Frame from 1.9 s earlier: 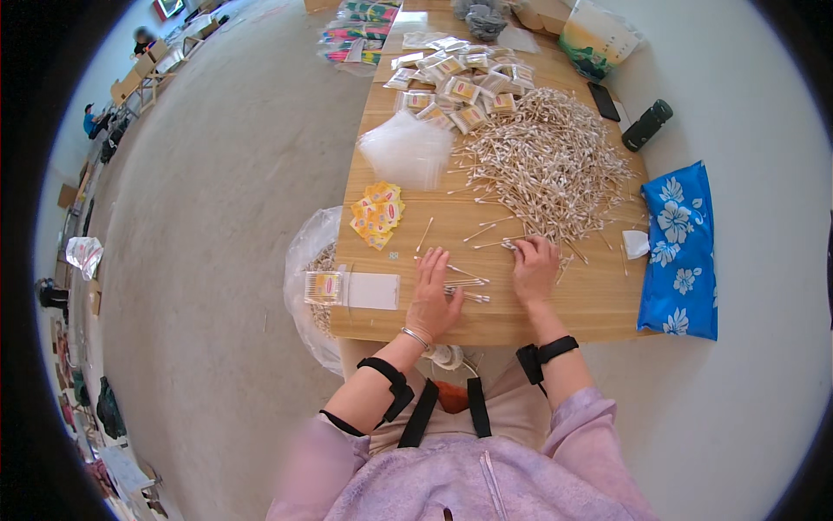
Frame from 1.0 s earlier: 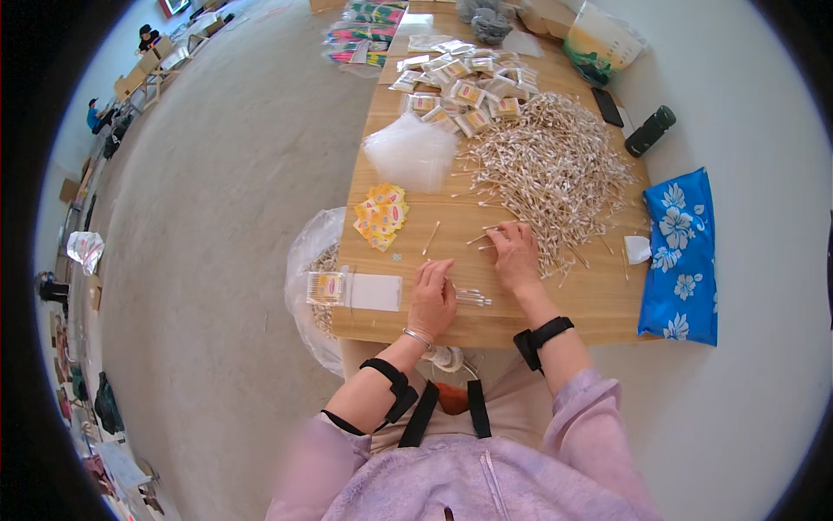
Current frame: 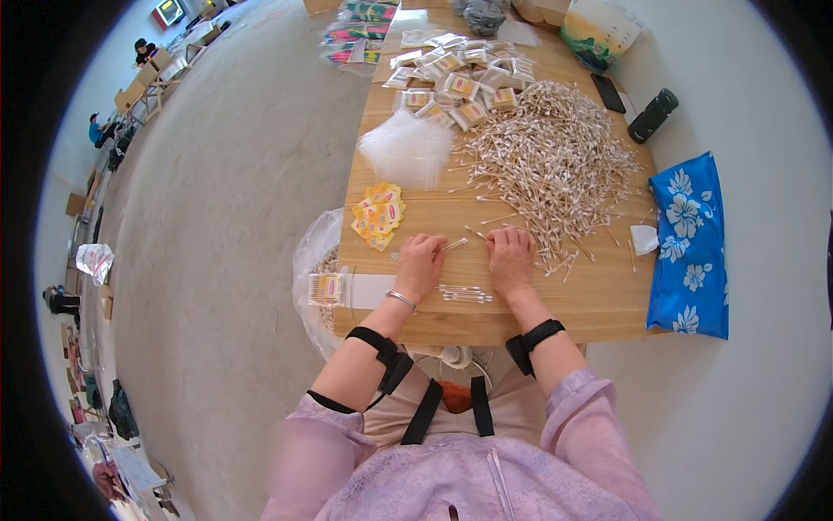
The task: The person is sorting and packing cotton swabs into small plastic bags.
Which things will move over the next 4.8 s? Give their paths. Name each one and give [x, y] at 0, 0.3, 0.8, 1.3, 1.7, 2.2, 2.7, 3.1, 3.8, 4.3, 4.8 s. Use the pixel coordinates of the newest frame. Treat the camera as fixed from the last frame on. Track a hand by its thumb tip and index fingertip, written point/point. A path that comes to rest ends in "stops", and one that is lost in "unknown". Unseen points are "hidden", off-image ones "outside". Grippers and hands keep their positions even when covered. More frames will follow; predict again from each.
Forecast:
row of cotton swabs: [465, 293] [465, 293] [469, 288] [461, 287] [467, 289] [467, 287] [461, 286] [454, 287] [446, 283] [462, 280] [451, 284]
left hand: [442, 252]/[445, 244] [457, 282]/[461, 267] [465, 301]/[459, 271] [460, 293]/[445, 254] [460, 288]/[447, 255] [451, 284]/[440, 252] [428, 273]/[421, 248] [433, 271]/[434, 252] [418, 264]/[426, 248] [460, 295]/[456, 265] [434, 269]/[424, 247]
right hand: [489, 244]/[490, 238] [488, 243]/[488, 239] [513, 266]/[511, 260] [484, 258]/[484, 255] [494, 248]/[491, 244] [487, 246]/[487, 245] [484, 268]/[483, 263] [474, 269]/[478, 251] [444, 311]/[460, 261] [491, 265]/[498, 245] [466, 265]/[460, 262]

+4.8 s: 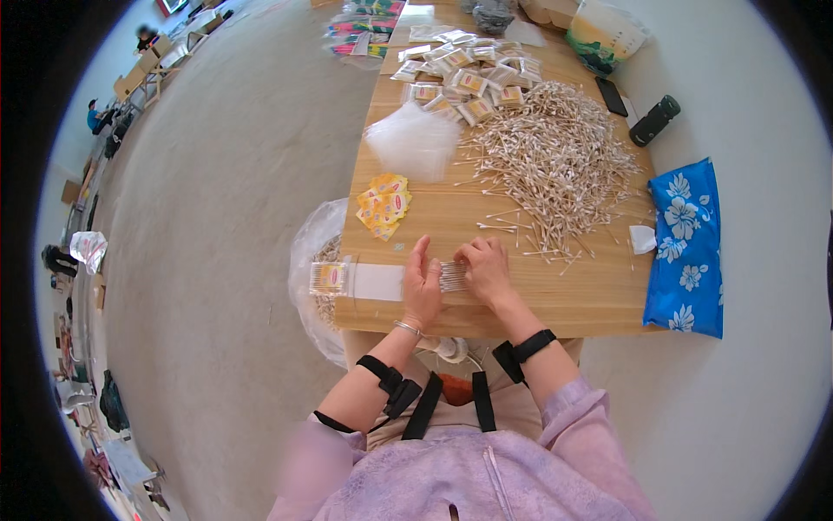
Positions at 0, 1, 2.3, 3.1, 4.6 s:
left hand: [436, 260]/[426, 238] [416, 253]/[427, 237] [416, 256]/[426, 238] [451, 327]/[447, 291] [463, 321]/[445, 279]
right hand: [467, 258]/[461, 255] [450, 293]/[467, 246] [447, 295]/[469, 253] [439, 307]/[463, 255] [439, 307]/[463, 255]

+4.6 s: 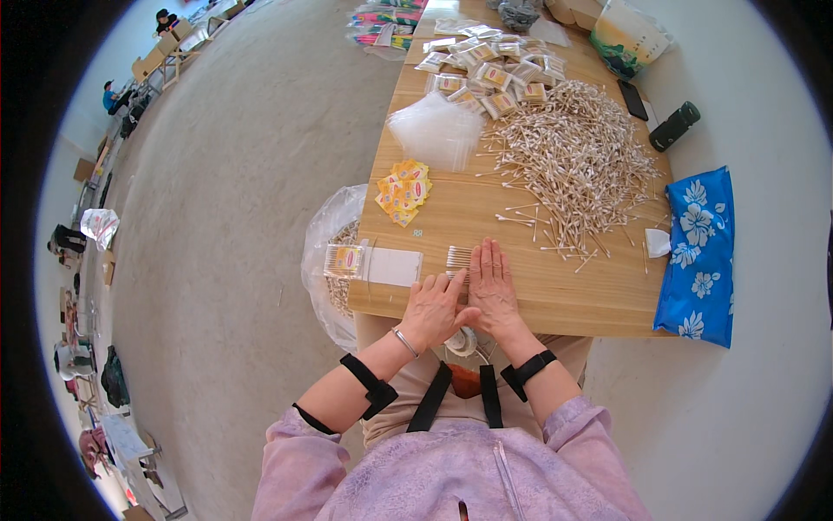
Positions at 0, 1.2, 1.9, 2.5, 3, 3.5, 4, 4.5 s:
row of cotton swabs: [459, 262] [461, 265] [464, 274] [459, 272] [453, 275] [424, 270] [387, 267] [390, 268]
left hand: [476, 312]/[461, 269] [467, 293]/[459, 258] [457, 289]/[460, 250] [454, 241]/[453, 236] [439, 252]/[446, 237] [409, 246]/[423, 235] [362, 241]/[379, 231] [372, 246]/[379, 233]

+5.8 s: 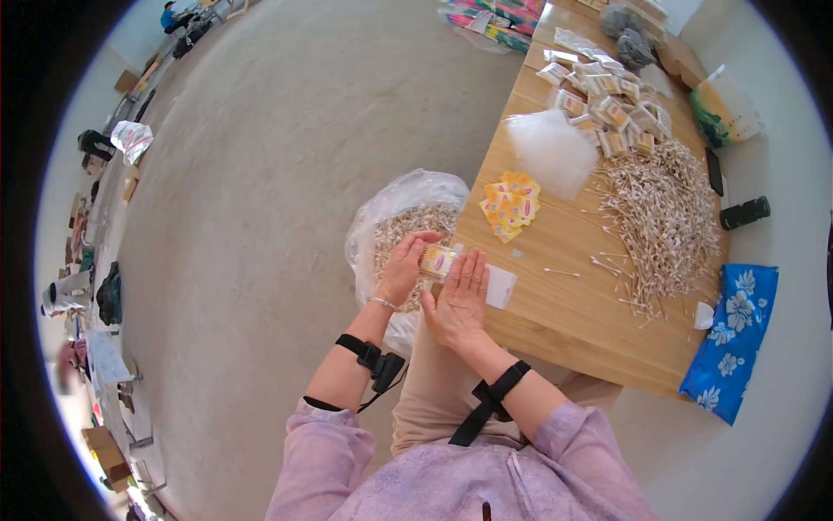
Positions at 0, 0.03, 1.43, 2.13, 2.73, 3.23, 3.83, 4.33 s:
handful of loose cotton swabs: hidden hidden hidden [633, 291] [575, 261] [578, 262] [596, 274] [596, 274]
left hand: [421, 239]/[435, 236] [421, 238]/[435, 235] [427, 239]/[427, 238] [549, 303]/[550, 300] [556, 304]/[557, 300] [554, 304]/[556, 297] [556, 265]/[558, 260] [538, 299]/[538, 302]
right hand: [426, 293]/[467, 254] [427, 291]/[468, 253] [551, 266]/[558, 249] [624, 294]/[639, 289] [608, 258]/[611, 244] [550, 257]/[552, 253] [561, 289]/[562, 287] [535, 315]/[528, 323]

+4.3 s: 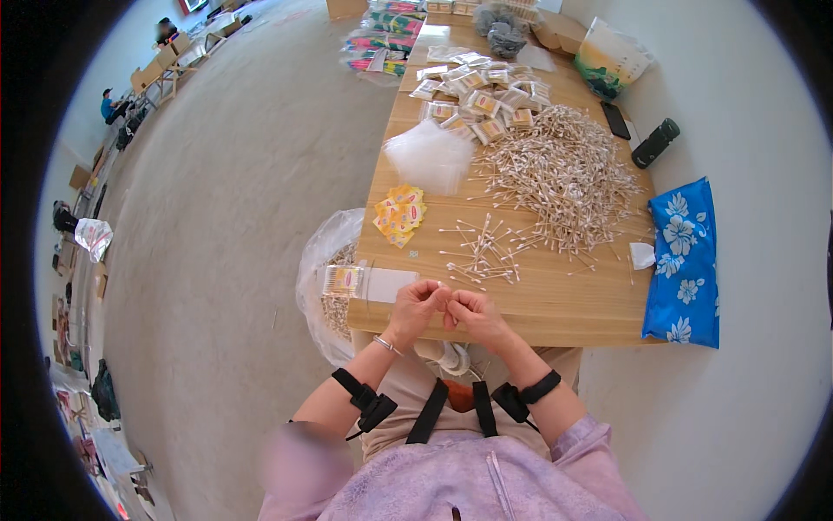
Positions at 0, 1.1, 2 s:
left hand: [446, 288]/[448, 291] [461, 266]/[459, 260] [465, 275]/[462, 261]
right hand: [447, 302]/[444, 312] [510, 241]/[513, 238] [498, 269]/[501, 258]

